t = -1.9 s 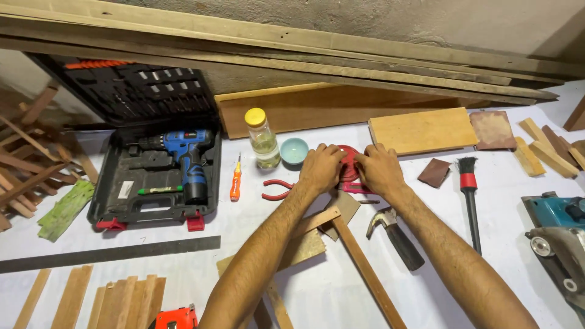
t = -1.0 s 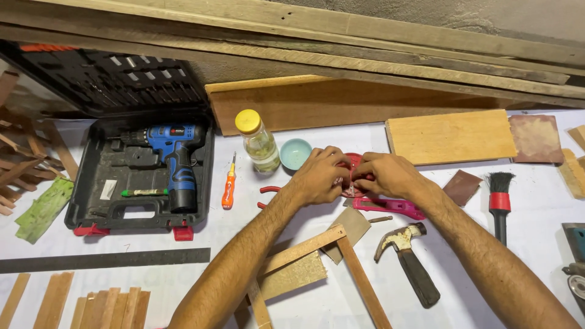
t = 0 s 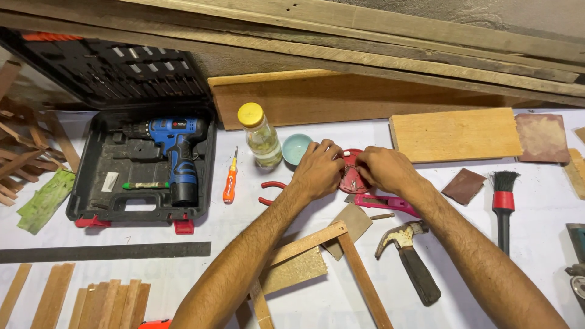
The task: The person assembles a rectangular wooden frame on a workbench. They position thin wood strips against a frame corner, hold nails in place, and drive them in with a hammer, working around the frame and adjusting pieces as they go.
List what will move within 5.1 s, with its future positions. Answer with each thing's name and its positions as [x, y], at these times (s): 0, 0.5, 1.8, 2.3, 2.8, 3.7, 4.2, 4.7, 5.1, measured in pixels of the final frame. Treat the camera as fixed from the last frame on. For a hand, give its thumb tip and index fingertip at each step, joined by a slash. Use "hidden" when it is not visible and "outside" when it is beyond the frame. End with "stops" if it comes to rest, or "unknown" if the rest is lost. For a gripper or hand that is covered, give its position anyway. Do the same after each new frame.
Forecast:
claw hammer with black handle: [411, 260] [411, 260] [375, 310] outside outside outside stops
rectangular wooden frame: [320, 285] [320, 285] [320, 285] [320, 285] [320, 285] outside outside outside outside
small metal nail: hidden [353, 167] outside hidden hidden [259, 270] [259, 272] hidden hidden
left hand: [339, 175]/[339, 168] [349, 174]/[353, 163] outside/[259, 325] outside outside [250, 277]/[249, 271] [254, 274]/[251, 270] [254, 280]/[255, 271] [261, 272]/[257, 260]
right hand: [360, 170]/[360, 164] [358, 164]/[359, 159] [372, 326]/[388, 299] outside outside [277, 267]/[263, 257] [265, 280]/[263, 260] [275, 270]/[267, 261] [281, 269]/[270, 261]

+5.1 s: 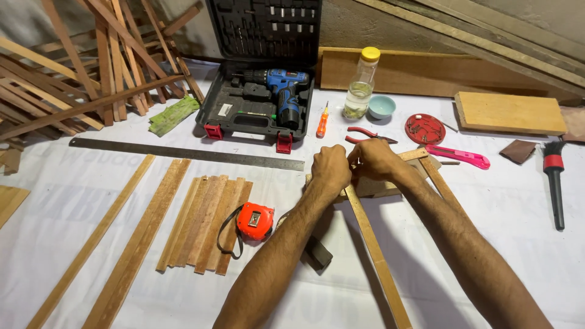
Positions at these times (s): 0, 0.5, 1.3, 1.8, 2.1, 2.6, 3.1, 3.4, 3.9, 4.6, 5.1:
claw hammer with black handle: [312, 248] [312, 248] [312, 248] [312, 248] [312, 248] [312, 248] [312, 248] [309, 232] [303, 229] [354, 191] [369, 163]
rectangular wooden frame: [431, 244] [423, 242] [425, 246] [420, 247] [422, 248] [423, 249] [429, 264] [426, 270] [421, 274] [421, 274] [433, 260]
left hand: [344, 168]/[341, 161] [343, 172]/[336, 164] [338, 161]/[337, 157] [337, 165]/[337, 161] [338, 166]/[339, 162] [338, 171]/[338, 166] [342, 171]/[342, 165] [345, 173]/[346, 167] [319, 176]/[320, 172] [312, 187]/[315, 176] [337, 191]/[349, 167]
right hand: [357, 174]/[348, 167] [349, 179]/[347, 170] [345, 174]/[343, 166] [345, 175]/[339, 167] [346, 175]/[341, 166] [344, 175]/[341, 168] [333, 199]/[338, 189] [296, 238]/[309, 225] [291, 238]/[302, 217] [337, 201]/[351, 187] [359, 174]/[364, 138]

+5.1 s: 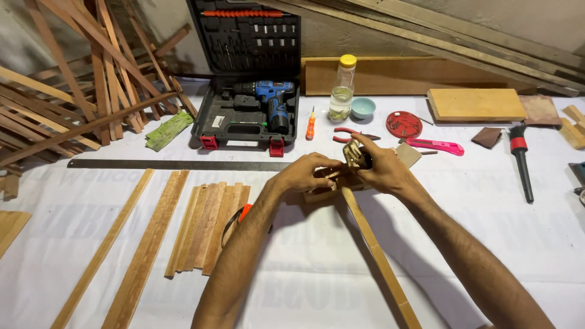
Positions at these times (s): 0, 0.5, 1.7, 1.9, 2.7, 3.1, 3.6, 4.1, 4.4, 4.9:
left hand: [334, 187]/[343, 164] [334, 186]/[339, 167] [329, 176]/[337, 172] [329, 175]/[338, 170] [338, 171]/[337, 169] [338, 172]/[335, 171] [336, 166]/[336, 164] [333, 163]/[332, 160] [336, 167]/[335, 165] [336, 168]/[335, 165]
right hand: [353, 169]/[354, 134] [358, 173]/[349, 138] [358, 171]/[349, 143] [358, 171]/[350, 143] [357, 167]/[359, 148] stops

